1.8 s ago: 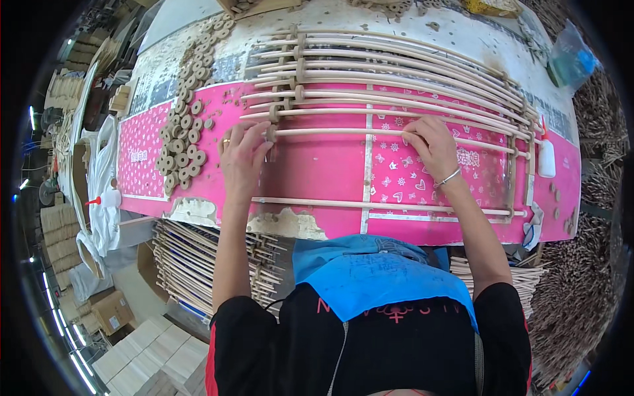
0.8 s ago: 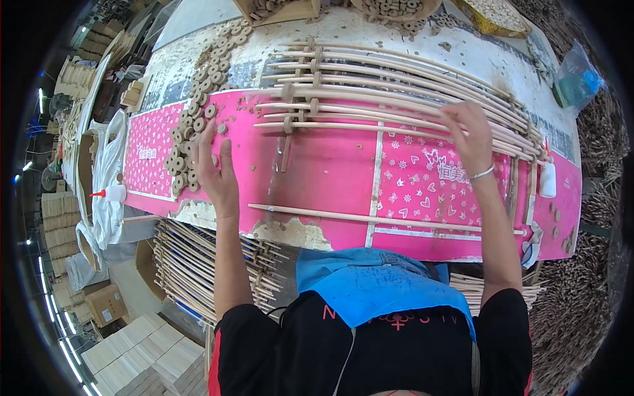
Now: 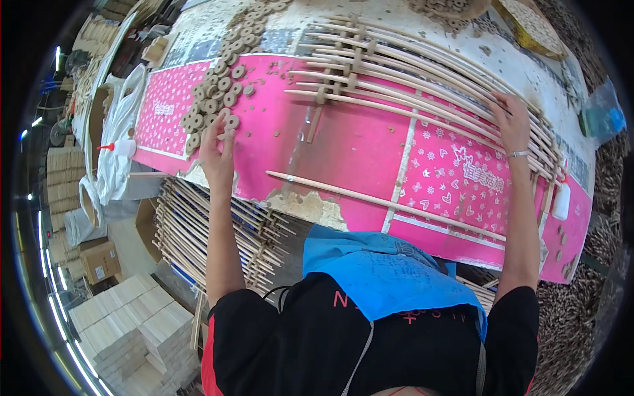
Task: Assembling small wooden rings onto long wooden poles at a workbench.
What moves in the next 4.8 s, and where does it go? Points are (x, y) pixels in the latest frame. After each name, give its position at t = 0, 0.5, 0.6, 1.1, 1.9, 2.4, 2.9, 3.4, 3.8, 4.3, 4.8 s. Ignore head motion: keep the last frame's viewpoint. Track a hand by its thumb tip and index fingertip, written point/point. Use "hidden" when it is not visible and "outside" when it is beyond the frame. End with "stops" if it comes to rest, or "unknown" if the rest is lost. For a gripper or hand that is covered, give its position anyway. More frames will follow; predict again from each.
long wooden pole with ball tip: (408, 210) (406, 208) (407, 205) (408, 183) (413, 190) (412, 187) (425, 163) (429, 138) stops
small wooden ring: hidden (220, 100) (220, 102) (255, 133) (252, 141) (272, 141) (285, 126) (294, 107) (312, 109) (315, 112) (308, 112)
left hand: (232, 129)/(224, 113) (227, 105)/(222, 93) (227, 106)/(221, 95) (246, 139)/(256, 131) (240, 148)/(252, 142) (260, 146)/(269, 142) (282, 129)/(288, 130) (289, 111)/(294, 107) (303, 121)/(296, 97) (306, 120)/(309, 103) (306, 127)/(305, 102)
right hand: (493, 102)/(496, 96) (427, 218)/(431, 204) (426, 215)/(430, 205) (435, 201)/(438, 195) (442, 214)/(444, 209) (439, 208)/(443, 204) (446, 177)/(450, 171) (436, 143)/(440, 141) (441, 144)/(445, 143) (438, 145)/(443, 142) (447, 155)/(454, 146)

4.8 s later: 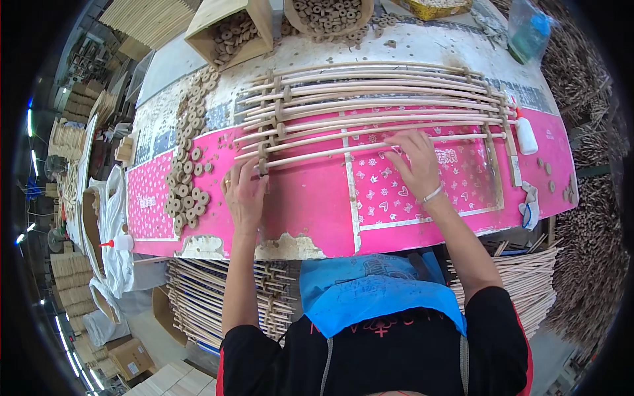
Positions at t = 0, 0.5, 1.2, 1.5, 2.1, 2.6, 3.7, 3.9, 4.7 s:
bunch of ringed wooden poles: (365, 65) (365, 65) (386, 67) (386, 68) (386, 69) (388, 75) (172, 327) (213, 333) (232, 295)
left hand: (265, 179)/(256, 159) (312, 118)/(314, 102) (353, 85)/(361, 71) (358, 85)/(359, 73) (355, 68)/(362, 65) (363, 81)/(370, 73) (181, 330)/(172, 323) (213, 329)/(206, 328) (227, 287)/(223, 288)
right hand: (389, 154)/(392, 143) (441, 205)/(439, 198) (430, 213)/(431, 207) stops

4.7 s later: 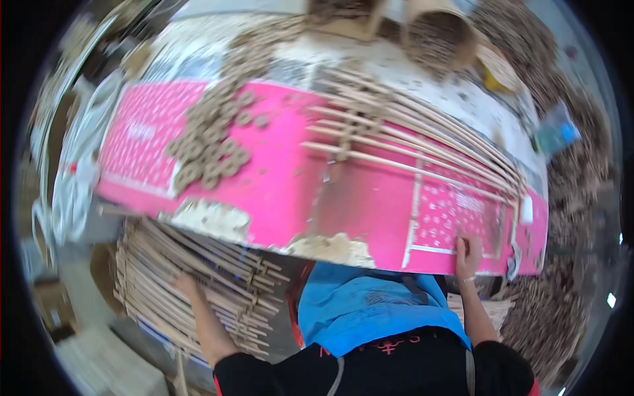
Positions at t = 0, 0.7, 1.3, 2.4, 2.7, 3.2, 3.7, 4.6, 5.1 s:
bunch of ringed wooden poles: hidden (460, 124) (458, 130) (461, 129) (469, 121) (443, 67) (166, 338) (165, 326) (186, 326)
left hand: (184, 267)/(177, 265) (431, 112)/(438, 99) (439, 130)/(430, 114) (438, 126)/(435, 120) (445, 115)/(444, 111) (387, 77)/(385, 58) (181, 343)/(168, 332) (194, 342)/(184, 330) (198, 327)/(199, 326)
right hand: (464, 241)/(464, 240) (453, 247)/(455, 244) (450, 250)/(452, 246) (449, 249)/(453, 245) (450, 249)/(453, 246) (455, 242)/(455, 241) (463, 232)/(460, 228) (463, 228)/(461, 224) (465, 228)/(463, 224)

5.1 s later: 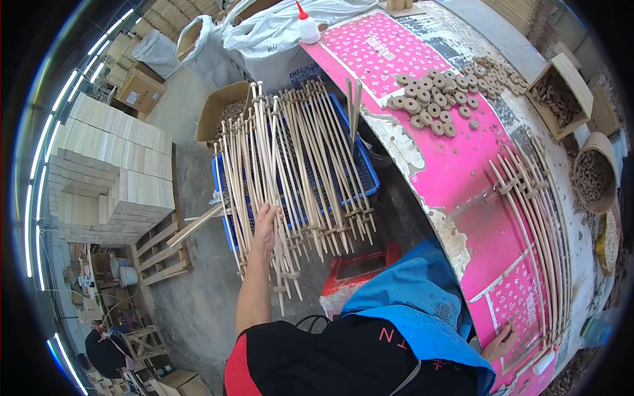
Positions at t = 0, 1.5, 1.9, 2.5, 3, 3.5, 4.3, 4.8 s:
bunch of ringed wooden poles: (268, 193) (276, 191) (277, 204) (267, 185) (266, 187) (284, 172) hidden hidden
long wooden pole with rings: hidden (284, 191) (298, 200) (331, 182) (339, 184) (384, 189) (473, 196) (515, 301)
left hand: (274, 204)/(275, 204) (284, 210)/(286, 207) (289, 240)/(293, 232) (275, 197)/(279, 192) (272, 191)/(276, 186) (288, 175)/(291, 173) (355, 216)/(370, 205) (490, 245)/(501, 245)
right hand: (510, 327)/(510, 325) (387, 229)/(380, 218) (288, 207)/(287, 211) (323, 185)/(322, 193) (332, 185)/(331, 194) (375, 188)/(371, 196) (468, 195)/(451, 193) (522, 315)/(515, 303)

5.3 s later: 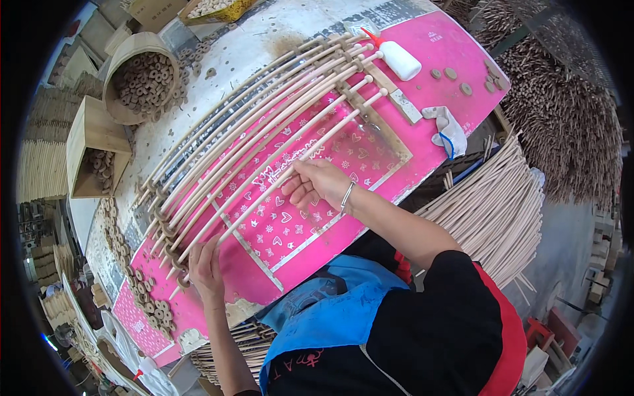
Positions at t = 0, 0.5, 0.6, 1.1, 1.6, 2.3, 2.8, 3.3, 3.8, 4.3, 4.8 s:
long wooden pole with rings: (277, 184) (246, 207) (233, 229) (259, 395) (268, 371) hidden hidden hidden hidden hidden hidden
bunch of ringed wooden poles: hidden hidden hidden hidden (180, 151) (203, 117) (207, 103) (219, 115) (219, 106) (124, 233) outside
left hand: (214, 249)/(214, 238) (213, 252)/(212, 239) (213, 269)/(209, 256) (272, 395)/(268, 395) (274, 365)/(270, 367) (181, 179)/(175, 151) (191, 150)/(176, 118) (192, 163)/(189, 124) (189, 152)/(195, 119) (143, 280)/(121, 254) outside
right hand: (294, 159)/(287, 180) (295, 161)/(287, 174) (291, 163)/(283, 173) (224, 255)/(226, 258) (297, 208)/(292, 209) (335, 210)/(330, 205) (335, 219)/(330, 212) (334, 218)/(329, 211) (336, 219)/(330, 212) (338, 199)/(334, 195) (337, 175)/(333, 168)

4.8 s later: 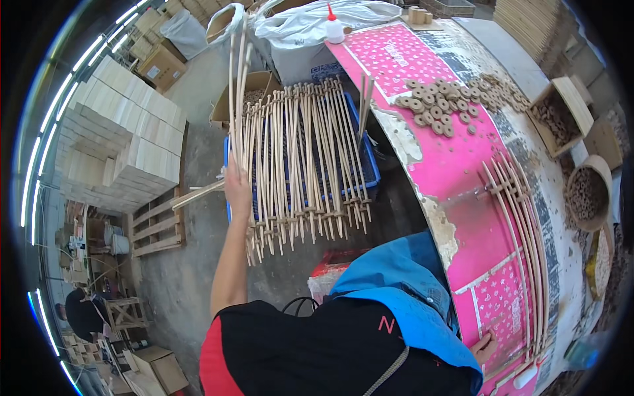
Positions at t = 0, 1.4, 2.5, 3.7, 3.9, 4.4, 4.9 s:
bunch of ringed wooden poles: (541, 259) (542, 264) (566, 219) (240, 175) (269, 160) hidden hidden
left hand: (244, 172)/(231, 154) (530, 233)/(543, 238) (531, 192)/(546, 191) (257, 183)/(249, 177) (288, 163)/(285, 154) (522, 240)/(536, 243) (520, 239)/(530, 242)

